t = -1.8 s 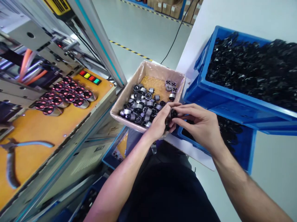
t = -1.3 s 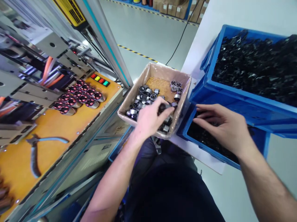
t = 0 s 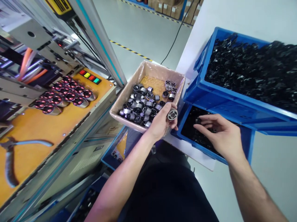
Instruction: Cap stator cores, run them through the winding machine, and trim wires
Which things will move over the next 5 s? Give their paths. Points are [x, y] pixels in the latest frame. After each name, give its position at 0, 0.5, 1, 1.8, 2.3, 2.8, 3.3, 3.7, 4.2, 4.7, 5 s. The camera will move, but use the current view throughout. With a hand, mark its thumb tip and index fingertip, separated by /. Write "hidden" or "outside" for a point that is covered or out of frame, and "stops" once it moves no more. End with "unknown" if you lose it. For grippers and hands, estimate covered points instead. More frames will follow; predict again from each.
silver stator core: [172, 115] [176, 116] [169, 114] [162, 111] [169, 115] [172, 116] [174, 117] [171, 115] [175, 119] stops
black plastic end cap: [198, 121] [179, 117] hidden hidden hidden hidden hidden hidden hidden hidden hidden
black plastic end cap: hidden hidden hidden [233, 58] [173, 114] [175, 115] [177, 117] [177, 115] [177, 120] stops
left hand: [175, 102]/[176, 110] [180, 105]/[187, 113] [167, 104]/[173, 116] [178, 107]/[170, 112] [171, 101]/[181, 106] [172, 104]/[182, 106] [175, 107]/[184, 111] [181, 113]/[183, 111] [174, 108]/[186, 111] stops
right hand: [193, 125]/[197, 118] [175, 123]/[176, 118] [218, 76]/[216, 72] [225, 69]/[228, 57] [170, 122]/[169, 109] [174, 121]/[173, 111] [174, 123]/[175, 114] [174, 122]/[175, 115] [175, 125]/[178, 117] [175, 124]/[176, 115] [176, 124]/[177, 115]

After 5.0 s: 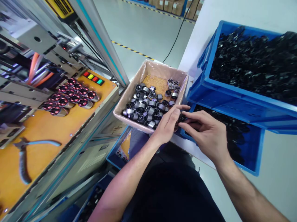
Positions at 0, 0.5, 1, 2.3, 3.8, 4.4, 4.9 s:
silver stator core: [181, 118] [145, 105] hidden hidden hidden hidden hidden
silver stator core: [170, 85] [170, 85] hidden [165, 75] [179, 113] [179, 108] [177, 110]
silver stator core: [170, 81] [170, 81] hidden hidden hidden [172, 120] [172, 121]
black plastic end cap: [182, 118] [141, 105] hidden hidden hidden hidden hidden
left hand: [180, 108]/[190, 111] [152, 105]/[150, 100] [169, 87]/[168, 80] [172, 69]/[172, 72] [180, 99]/[178, 119] [182, 99]/[179, 111] [182, 100]/[179, 112]
right hand: [180, 123]/[181, 114] [192, 123]/[193, 111] [202, 129]/[197, 126] [215, 125]/[217, 118] [234, 85]/[231, 85] [233, 79]/[229, 74] [226, 85]/[228, 84]

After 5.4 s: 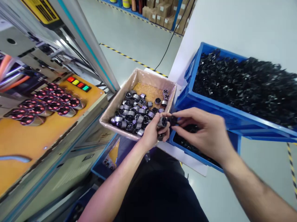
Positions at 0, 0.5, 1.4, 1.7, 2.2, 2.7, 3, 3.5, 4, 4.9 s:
silver stator core: [161, 134] [162, 136] [145, 115] [160, 118] [167, 120] [165, 123] [166, 127] [160, 119] [160, 120] [165, 123]
black plastic end cap: [173, 121] [167, 124] hidden hidden hidden hidden hidden hidden hidden hidden
black plastic end cap: hidden hidden hidden [184, 135] [175, 125] [167, 126] hidden hidden hidden hidden
black plastic end cap: hidden hidden hidden hidden hidden hidden hidden [213, 89] [220, 80] [168, 123]
left hand: [163, 110]/[172, 119] [162, 113]/[173, 117] [153, 118]/[148, 105] [155, 101]/[166, 118] [167, 113]/[165, 119] [165, 116]/[178, 116] [166, 119]/[173, 129] [159, 108]/[169, 112] [163, 109]/[164, 120] [163, 113]/[174, 119]
right hand: [177, 125]/[173, 115] [167, 128]/[165, 121] [182, 137]/[182, 136] [185, 140]/[183, 134] [173, 130]/[176, 124] [165, 129]/[165, 125] [185, 120]/[183, 116] [213, 90]/[212, 93] [218, 85]/[216, 76] [166, 129]/[167, 121]

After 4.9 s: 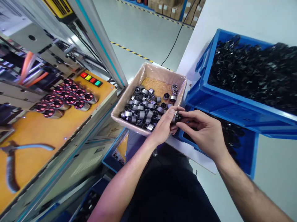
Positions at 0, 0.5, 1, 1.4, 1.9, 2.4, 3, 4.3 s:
silver stator core: [176, 117] [156, 114] [152, 95] hidden hidden hidden hidden hidden
silver stator core: [174, 87] [174, 87] [174, 87] [174, 88] [172, 90] [170, 92] [177, 117] [174, 115]
silver stator core: [175, 92] [175, 92] [175, 92] [174, 94] [171, 98] [167, 102] [173, 126] [170, 124]
black plastic end cap: [179, 117] [151, 115] hidden hidden hidden hidden hidden hidden
black plastic end cap: hidden hidden hidden [201, 127] [203, 127] [205, 120] [179, 117] hidden
left hand: [175, 106]/[185, 113] [161, 116]/[159, 108] [160, 99]/[158, 90] [175, 92]/[173, 86] [175, 92]/[174, 84] [170, 81]/[174, 91] [175, 104]/[190, 109] [176, 102]/[178, 116]
right hand: [177, 123]/[178, 114] [188, 129]/[187, 116] [199, 127]/[199, 121] [200, 126]/[198, 123] [199, 125]/[198, 126] [204, 121]/[204, 122] [180, 121]/[179, 118] [243, 78]/[242, 74]

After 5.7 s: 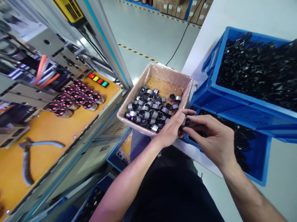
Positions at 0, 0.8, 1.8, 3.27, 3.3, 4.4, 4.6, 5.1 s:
silver stator core: [185, 121] [173, 111] hidden hidden hidden hidden hidden hidden
silver stator core: [181, 132] hidden [178, 118] [183, 121] [184, 122] [181, 117] [183, 119] [184, 119]
black plastic end cap: hidden hidden hidden [279, 90] [273, 91] [185, 117] [186, 119] [186, 119]
left hand: [186, 111]/[197, 116] [176, 107]/[173, 104] [181, 101]/[184, 120] [188, 109]/[187, 124] [190, 110]/[187, 126] [183, 108]/[191, 113] [184, 108]/[193, 114] [185, 111]/[194, 113]
right hand: [184, 127]/[185, 119] [212, 137]/[212, 136] [219, 133]/[222, 135] [275, 95]/[267, 91] [276, 95]/[268, 91] [184, 123]/[184, 114] [184, 124]/[185, 117] [183, 125]/[182, 116]

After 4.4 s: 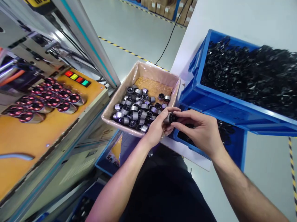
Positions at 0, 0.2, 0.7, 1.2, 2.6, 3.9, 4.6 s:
left hand: [170, 108]/[179, 113] [171, 108]/[180, 114] [172, 112]/[182, 113] [153, 109]/[151, 99] [147, 113]/[145, 108] [145, 107]/[140, 106] [145, 108]/[140, 108]
right hand: [172, 123]/[172, 115] [172, 125]/[172, 117] [171, 126]/[169, 117] [182, 145]/[179, 140] [150, 129]/[153, 122] outside [264, 61]/[270, 56]

